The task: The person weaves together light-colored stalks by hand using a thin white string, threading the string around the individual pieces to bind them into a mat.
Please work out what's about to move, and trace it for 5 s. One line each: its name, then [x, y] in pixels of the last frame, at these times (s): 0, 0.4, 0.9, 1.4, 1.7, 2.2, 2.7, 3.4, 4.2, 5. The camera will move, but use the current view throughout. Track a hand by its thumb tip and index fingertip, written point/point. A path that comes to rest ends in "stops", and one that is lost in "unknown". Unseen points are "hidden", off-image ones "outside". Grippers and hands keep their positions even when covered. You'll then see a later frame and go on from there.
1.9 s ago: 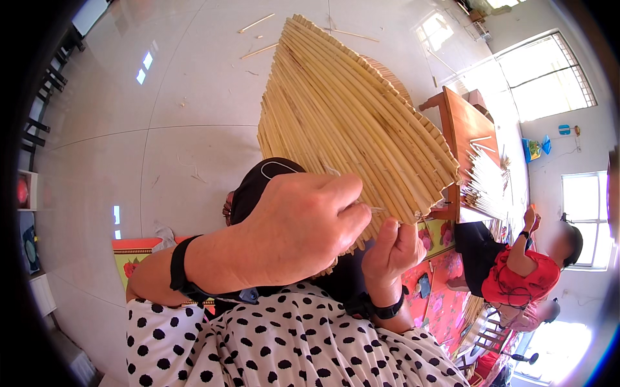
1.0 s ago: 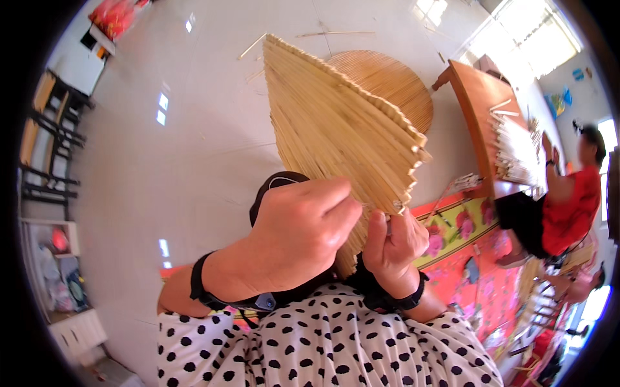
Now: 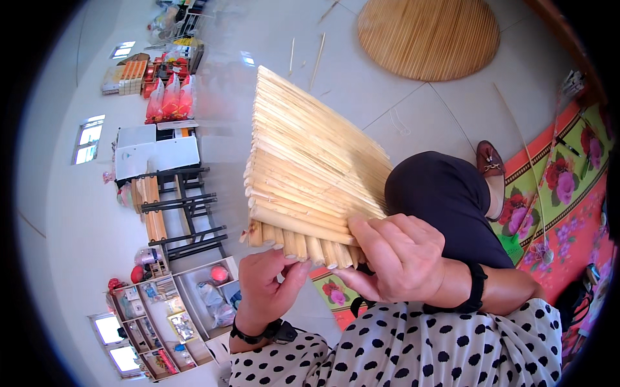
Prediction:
woven stalk mat: [310, 169] [312, 166] [313, 165] [312, 163] [316, 163] [318, 163] [323, 158] [320, 157] [318, 158] [325, 156]
left hand: [307, 264]/[300, 264] [306, 261]/[298, 268] [309, 257]/[305, 262] [309, 251]/[306, 250] [305, 253]/[298, 252] [295, 259]/[293, 247] [298, 258]/[300, 256] [308, 250]/[301, 252] [318, 247]/[314, 253] [319, 241]/[316, 242]
right hand: [344, 262]/[359, 220] [353, 259]/[361, 224] [358, 251]/[361, 218] [351, 256]/[362, 217] [349, 262]/[367, 219] [358, 259]/[369, 225] [359, 257]/[363, 215] [360, 251]/[364, 215] [358, 250]/[363, 213] [363, 243]/[364, 202]

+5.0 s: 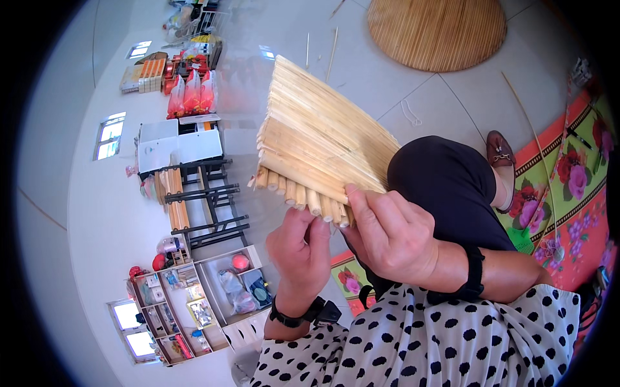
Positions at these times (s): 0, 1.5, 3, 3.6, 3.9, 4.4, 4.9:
woven stalk mat: [322, 143] [322, 139] [316, 206] [263, 201] [258, 211] [251, 219] [271, 186]
left hand: [320, 219]/[318, 220] [320, 213]/[311, 218] [253, 224]/[242, 189] [259, 288]/[220, 257] [270, 300]/[220, 272] [279, 303]/[223, 281] [281, 289]/[235, 257]
right hand: [358, 221]/[355, 182] [354, 211]/[353, 177] [334, 259]/[314, 239] [336, 258]/[334, 246] [338, 258]/[335, 234] [341, 263]/[329, 231] [345, 252]/[343, 222]

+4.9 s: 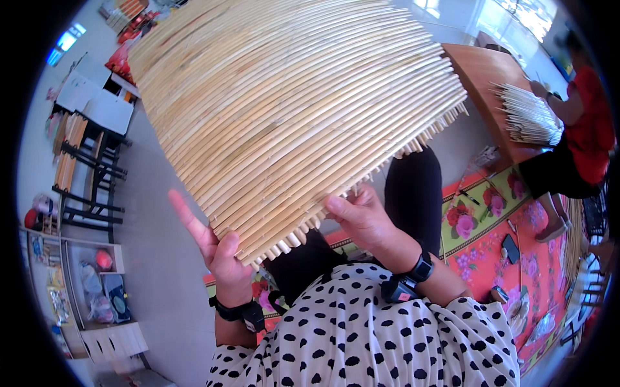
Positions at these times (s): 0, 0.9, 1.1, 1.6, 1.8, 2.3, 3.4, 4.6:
woven stalk mat: [291, 116] [377, 145] [377, 156] [361, 147] [354, 148] [358, 150] [376, 159] [372, 154]
left hand: [233, 238]/[177, 189] [349, 224]/[333, 195] [357, 221]/[350, 205] [371, 210]/[367, 201] [387, 218]/[381, 203] [384, 226]/[383, 186] [392, 234]/[402, 191] [389, 239]/[396, 194]
right hand: [329, 196]/[316, 180] [394, 159]/[393, 174] [394, 150]/[394, 167] [390, 157]/[387, 151] [389, 192]/[392, 167] [409, 180]/[412, 162] [426, 187]/[435, 184] [422, 190]/[432, 191]

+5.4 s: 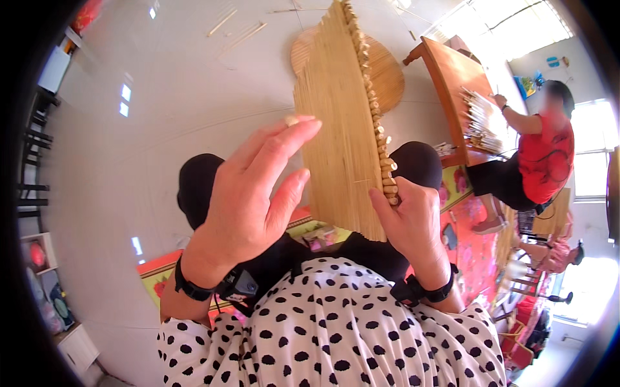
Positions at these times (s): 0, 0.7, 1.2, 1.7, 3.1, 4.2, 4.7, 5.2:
woven stalk mat: [344, 126] [314, 117] [331, 109] [351, 107] [365, 97] [357, 133] [360, 130] [363, 128]
needle with white string: [361, 181] hidden hidden [352, 215] [368, 208] stops
brass thimble ring: [292, 121] hidden hidden hidden hidden [333, 161] [330, 167] [340, 199]
left hand: [294, 171]/[317, 127] [325, 196]/[396, 179] [347, 193]/[408, 194] [365, 192]/[419, 206] [374, 187]/[430, 210] [325, 160]/[319, 116] [333, 169]/[325, 119] [326, 214]/[331, 216]
right hand: [374, 190]/[394, 202] [349, 218]/[365, 216] [350, 222]/[369, 220] [361, 224]/[378, 227] [382, 215]/[394, 219] [387, 202]/[400, 211] [387, 206]/[400, 208] [393, 211]/[398, 184]

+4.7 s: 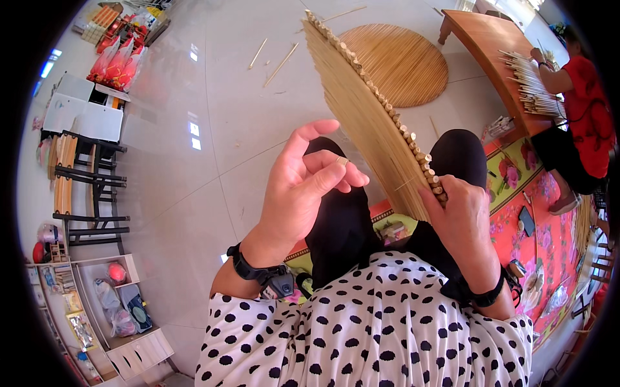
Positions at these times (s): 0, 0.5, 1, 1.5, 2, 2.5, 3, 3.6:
brass thimble ring: [342, 163] [364, 190] [389, 216] [437, 175] [417, 197] [392, 190] [365, 182] hidden
left hand: [339, 163]/[333, 123] [353, 205]/[357, 206] [350, 224]/[357, 226] [307, 224]/[317, 228] [355, 243]/[372, 250] [374, 249]/[394, 257] [364, 204]/[374, 177] [392, 186]/[384, 186]
right hand: [425, 192]/[442, 193] [427, 196]/[422, 167] [391, 227]/[386, 195] [422, 193]/[427, 168] [407, 202]/[410, 180] [408, 204]/[406, 188] [446, 181]/[452, 161] [416, 198]/[426, 194]

